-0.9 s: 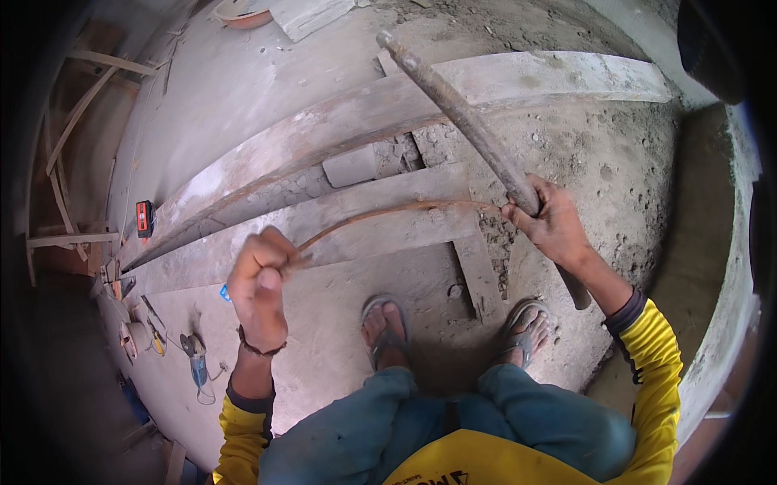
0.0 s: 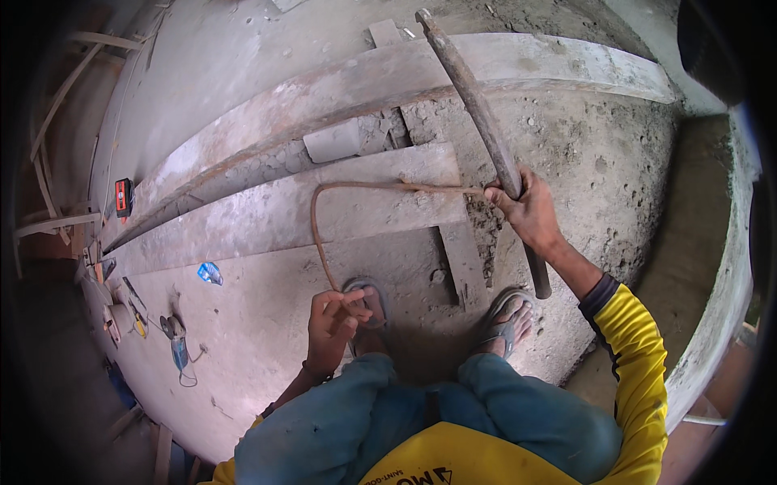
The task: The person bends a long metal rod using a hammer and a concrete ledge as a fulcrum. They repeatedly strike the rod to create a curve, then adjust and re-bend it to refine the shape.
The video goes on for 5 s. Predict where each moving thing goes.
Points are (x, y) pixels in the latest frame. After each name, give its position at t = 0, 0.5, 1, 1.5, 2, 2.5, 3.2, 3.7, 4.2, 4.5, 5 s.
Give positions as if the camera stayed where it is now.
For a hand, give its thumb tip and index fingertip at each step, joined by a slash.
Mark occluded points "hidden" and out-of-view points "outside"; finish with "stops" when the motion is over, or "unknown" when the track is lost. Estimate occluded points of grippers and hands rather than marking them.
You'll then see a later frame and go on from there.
bent rusty metal rod: (338, 184) (332, 189) (330, 193) (311, 201) (307, 194) (302, 179) (318, 292) (331, 278) (335, 243) (332, 240) (322, 215)
metal pipe bending tool: (492, 139) (480, 138) (477, 135) (454, 139) (581, 175) (550, 155) (561, 147) (555, 170) (555, 182) (554, 187) (574, 183)
left hand: (350, 314)/(345, 303) (317, 286)/(329, 306) (313, 292)/(330, 315) (302, 292)/(319, 312) (291, 283)/(306, 298) (283, 266)/(299, 280) (200, 235)/(230, 232) (237, 199)/(262, 186) (272, 138)/(277, 136) (284, 127)/(294, 122) (297, 90)/(306, 84)
right hand: (488, 192)/(501, 183) (479, 191)/(498, 177) (473, 186)/(489, 172) (456, 184)/(475, 169) (595, 194)/(608, 192) (583, 150)/(584, 139) (574, 177)/(586, 173) (569, 198)/(582, 194) (566, 214)/(583, 213) (568, 218)/(583, 213) (602, 196)/(612, 190)

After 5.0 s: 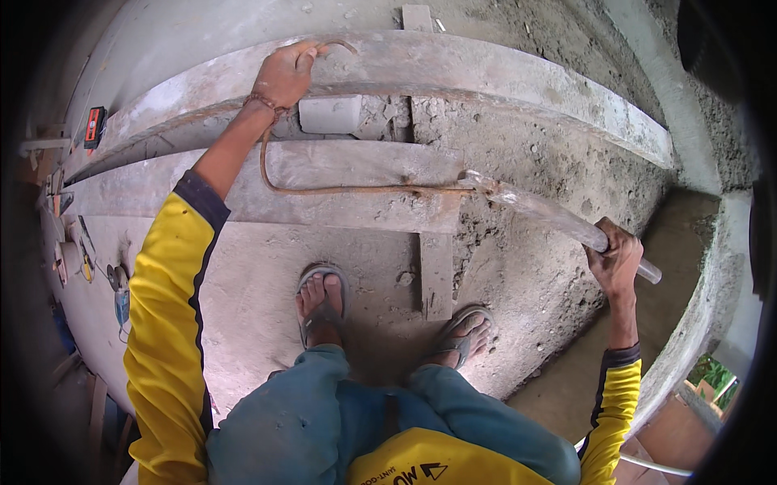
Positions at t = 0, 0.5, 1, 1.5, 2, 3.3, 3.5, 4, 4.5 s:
bent rusty metal rod: (300, 192) (296, 216) (289, 254) (307, 244) (316, 233) (334, 232) (331, 239) (336, 259) (426, 364)
metal pipe bending tool: (565, 221) (542, 237) (525, 242) (519, 245) (519, 249) (519, 245) (517, 244) (551, 257) (585, 384)
left hand: (310, 50)/(320, 46) (262, 58)/(283, 53) (226, 284)/(254, 256) (353, 390)/(353, 377) (389, 342)/(395, 333) (344, 270)/(342, 255) (337, 252)/(327, 241) (296, 294)/(297, 310) (384, 374)/(384, 366)
right hand: (587, 240)/(598, 238) (546, 278)/(565, 276) (527, 289)/(549, 287) (525, 292)/(546, 287) (530, 299)/(553, 290) (540, 299)/(560, 278) (537, 300)/(556, 280) (567, 328)/(589, 303) (577, 442)/(595, 427)

